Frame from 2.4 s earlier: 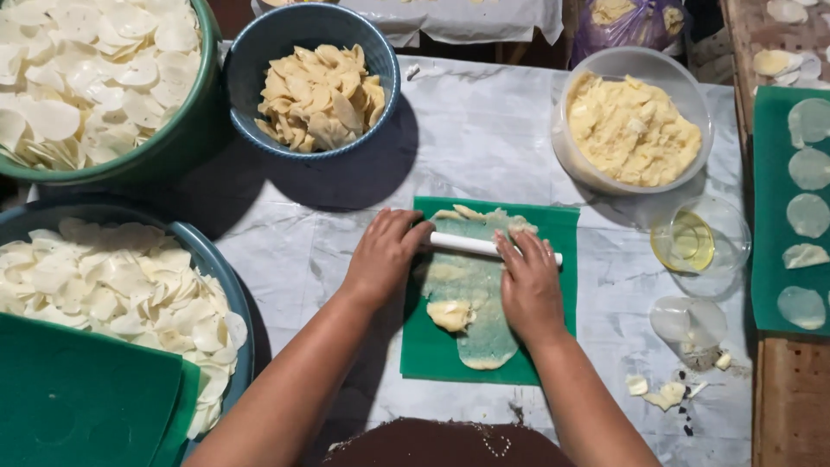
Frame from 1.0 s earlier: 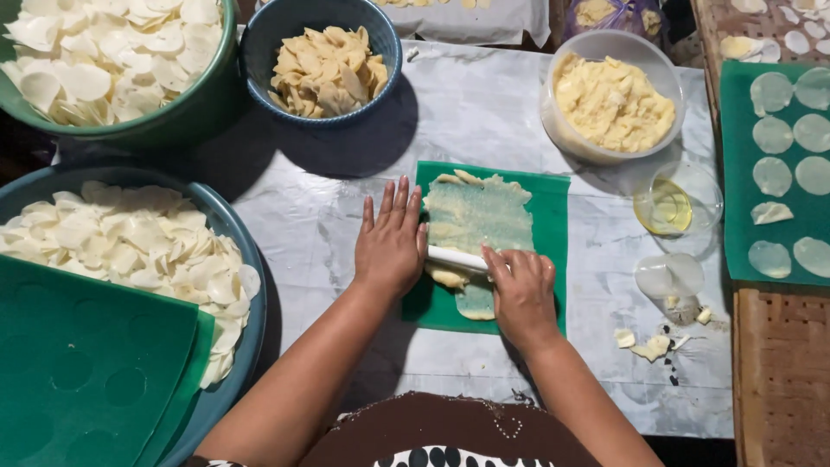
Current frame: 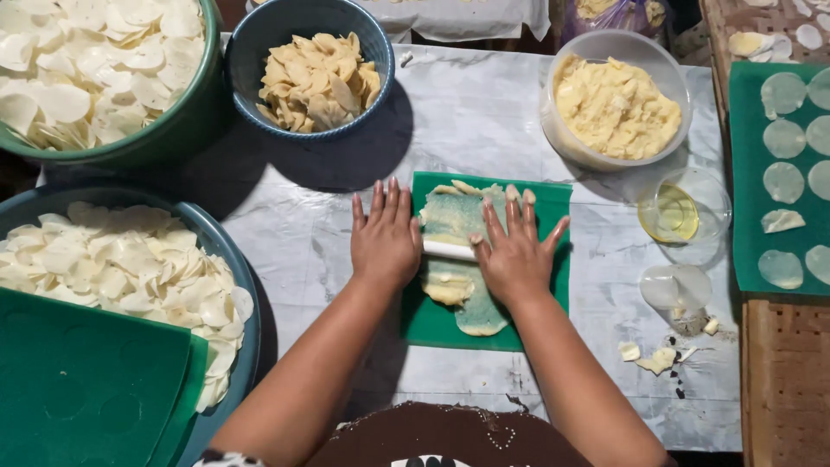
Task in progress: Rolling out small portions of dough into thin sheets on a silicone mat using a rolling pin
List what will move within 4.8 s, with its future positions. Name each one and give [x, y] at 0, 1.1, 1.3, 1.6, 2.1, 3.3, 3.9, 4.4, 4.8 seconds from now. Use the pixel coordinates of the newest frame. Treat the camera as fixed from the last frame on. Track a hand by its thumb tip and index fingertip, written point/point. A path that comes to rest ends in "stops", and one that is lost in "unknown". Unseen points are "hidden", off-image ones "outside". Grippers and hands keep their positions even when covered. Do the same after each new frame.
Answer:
white pipe rolling pin: [454, 252] [456, 227] [453, 249] [460, 201] [463, 196] [471, 283] [471, 294] [468, 304] [467, 291]
left hand: [421, 223]/[406, 191] [442, 319]/[400, 268] [441, 317]/[400, 267] [441, 319]/[400, 268] [440, 318]/[400, 269] [419, 275]/[433, 261] [414, 286]/[435, 276] [423, 301]/[433, 286] [441, 255]/[422, 216]
right hand: [473, 242]/[484, 207] [432, 198]/[442, 159] [428, 249]/[434, 202] [433, 157]/[451, 121] [431, 167]/[451, 129] [502, 297]/[486, 274] [513, 312]/[499, 283] [510, 330]/[499, 296] [491, 282]/[502, 245]

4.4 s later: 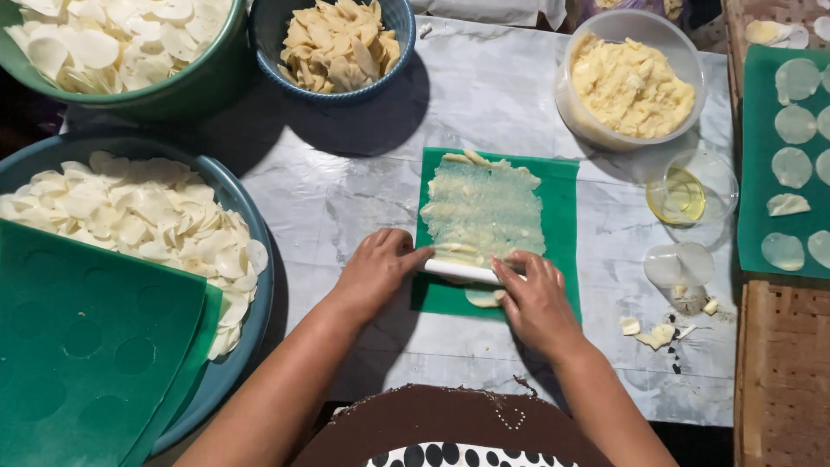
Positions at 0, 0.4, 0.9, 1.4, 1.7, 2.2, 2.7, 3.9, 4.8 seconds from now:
white pipe rolling pin: [462, 271] [462, 259] [463, 256] [459, 257] [461, 275] [460, 267] [461, 270] [446, 257] [447, 225]
left hand: [417, 266]/[428, 252] [437, 221]/[419, 181] [437, 219]/[421, 178] [427, 239]/[416, 199] [426, 224]/[408, 187] [423, 236]/[402, 198] [425, 243]/[405, 210] [417, 250]/[409, 209] [428, 192]/[412, 160]
right hand: [502, 299]/[493, 265] [486, 250]/[499, 215] [487, 240]/[505, 201] [489, 257]/[502, 216] [497, 241]/[513, 209] [489, 258]/[502, 221] [489, 262]/[501, 224] [474, 272]/[487, 229] [470, 207]/[483, 175]

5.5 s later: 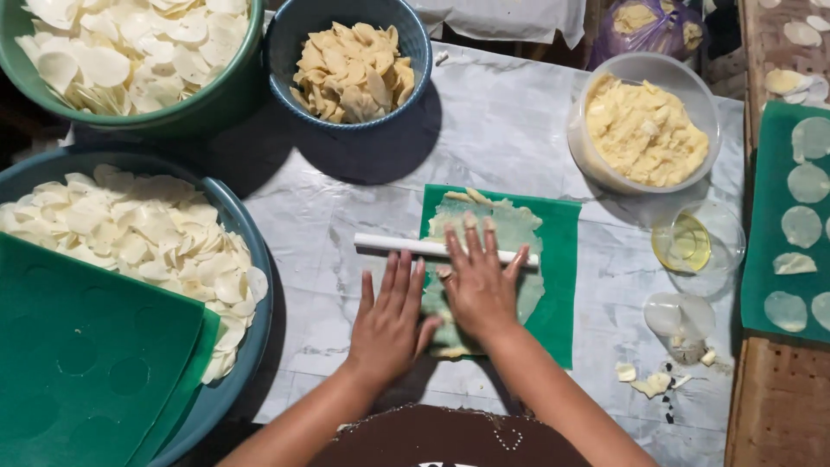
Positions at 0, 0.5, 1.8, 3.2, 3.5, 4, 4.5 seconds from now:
white pipe rolling pin: [446, 250] [443, 254] [456, 214] [467, 299] [469, 306] stops
left hand: [439, 309]/[418, 255] [420, 349]/[415, 337] [427, 227]/[426, 197] [441, 265]/[428, 226] [437, 274]/[431, 233] [433, 279]/[422, 241] [434, 284]/[424, 249]
right hand: [441, 261]/[450, 221] [426, 266]/[437, 220] [469, 238]/[488, 202] [497, 288]/[512, 251] [505, 293]/[525, 263] [495, 301]/[514, 266] [495, 305]/[517, 267]

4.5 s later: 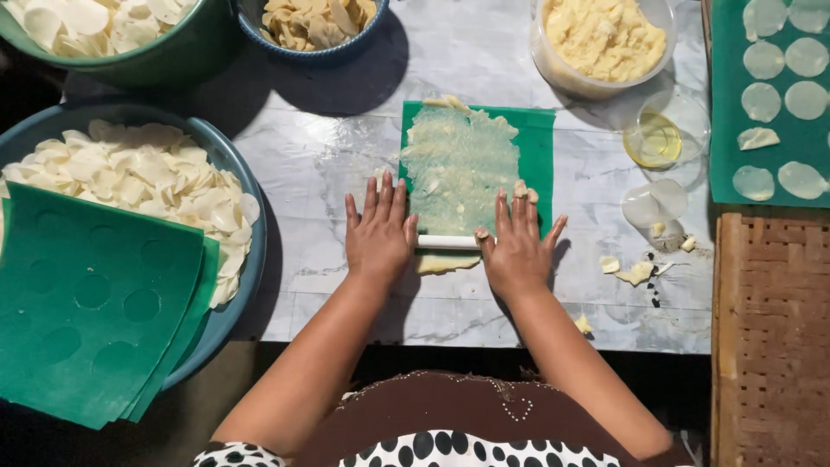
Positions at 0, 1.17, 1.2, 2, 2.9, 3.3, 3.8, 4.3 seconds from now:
white pipe rolling pin: [449, 241] [372, 290] [366, 284] [331, 197] [367, 184] [410, 215] [400, 204] [400, 188]
small scrap of yellow dough: [446, 263] [431, 267] [443, 273] [459, 295] [420, 211] [410, 193] [410, 193] hidden
left hand: [417, 220]/[404, 187] [295, 308]/[298, 292] [295, 310]/[298, 291] [323, 277]/[320, 265] [330, 261]/[328, 249] [347, 233]/[362, 216] [359, 192]/[343, 159] [356, 156]/[334, 122]
right hand: [481, 237]/[500, 195] [453, 280]/[441, 266] [448, 281]/[440, 267] [466, 302]/[463, 285] [441, 216]/[433, 201] [442, 218]/[437, 190] [431, 197]/[436, 157] [421, 163]/[436, 123]

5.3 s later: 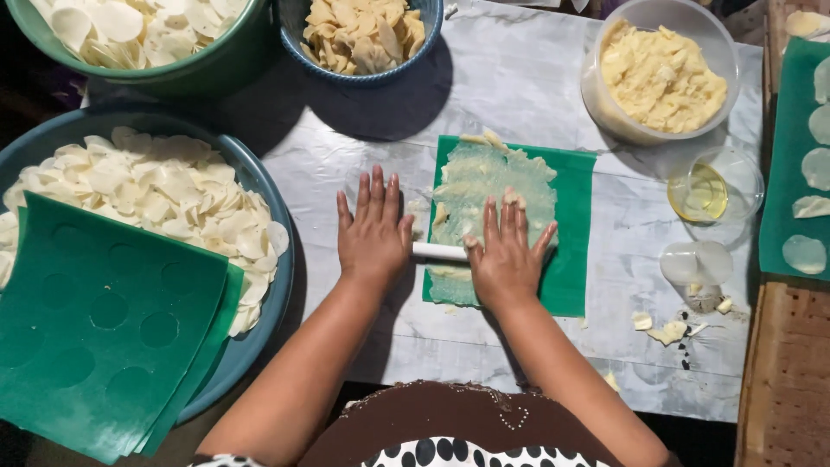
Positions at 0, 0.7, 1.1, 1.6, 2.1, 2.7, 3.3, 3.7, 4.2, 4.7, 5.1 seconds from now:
white pipe rolling pin: [441, 252] [439, 278] [452, 218] [446, 211] [448, 216] [445, 235] [443, 265] [460, 271] [470, 264] [468, 286] [472, 213]
left hand: [411, 218]/[393, 179] [386, 287]/[394, 260] [397, 209]/[413, 198] [417, 179]/[400, 143] [420, 177]/[401, 144] [417, 202]/[402, 164] [414, 235]/[402, 197] [409, 268]/[417, 252] [439, 227]/[421, 189] [407, 272]/[418, 256] [417, 204]/[411, 172]
right hand: [469, 245]/[490, 202] [478, 297]/[479, 265] [497, 237]/[488, 209] [468, 199]/[482, 163] [467, 197]/[488, 164] [466, 225]/[488, 187] [472, 269]/[487, 228] [508, 299]/[496, 269] [506, 250]/[519, 214] [524, 308]/[513, 278] [492, 228]/[502, 190]

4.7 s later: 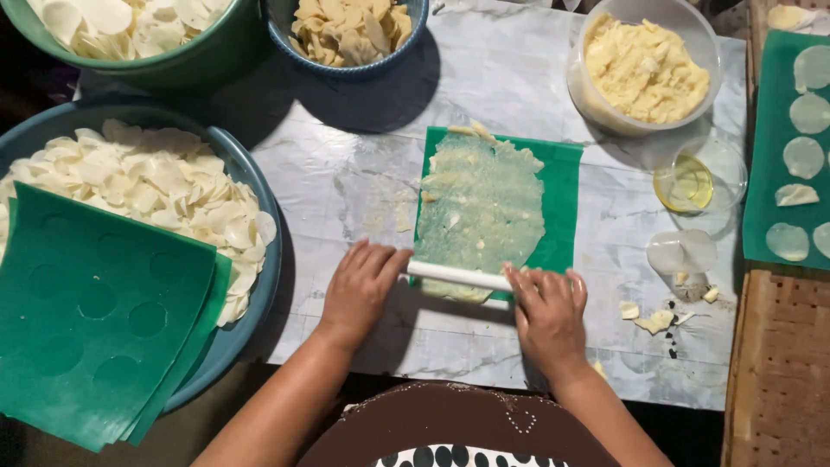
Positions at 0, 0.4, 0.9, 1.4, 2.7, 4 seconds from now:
white pipe rolling pin: [460, 276] [464, 200] [461, 168] [455, 127] [451, 125] [468, 143]
left hand: [399, 263]/[410, 247] [408, 195]/[401, 162] [420, 166]/[404, 131] [413, 118]/[400, 91] [408, 230]/[401, 192] [398, 229]/[393, 191]
right hand: [518, 297]/[506, 268] [485, 217]/[493, 179] [451, 190]/[460, 149] [453, 153]/[465, 109] [410, 118]/[442, 83] [504, 168]/[507, 144]

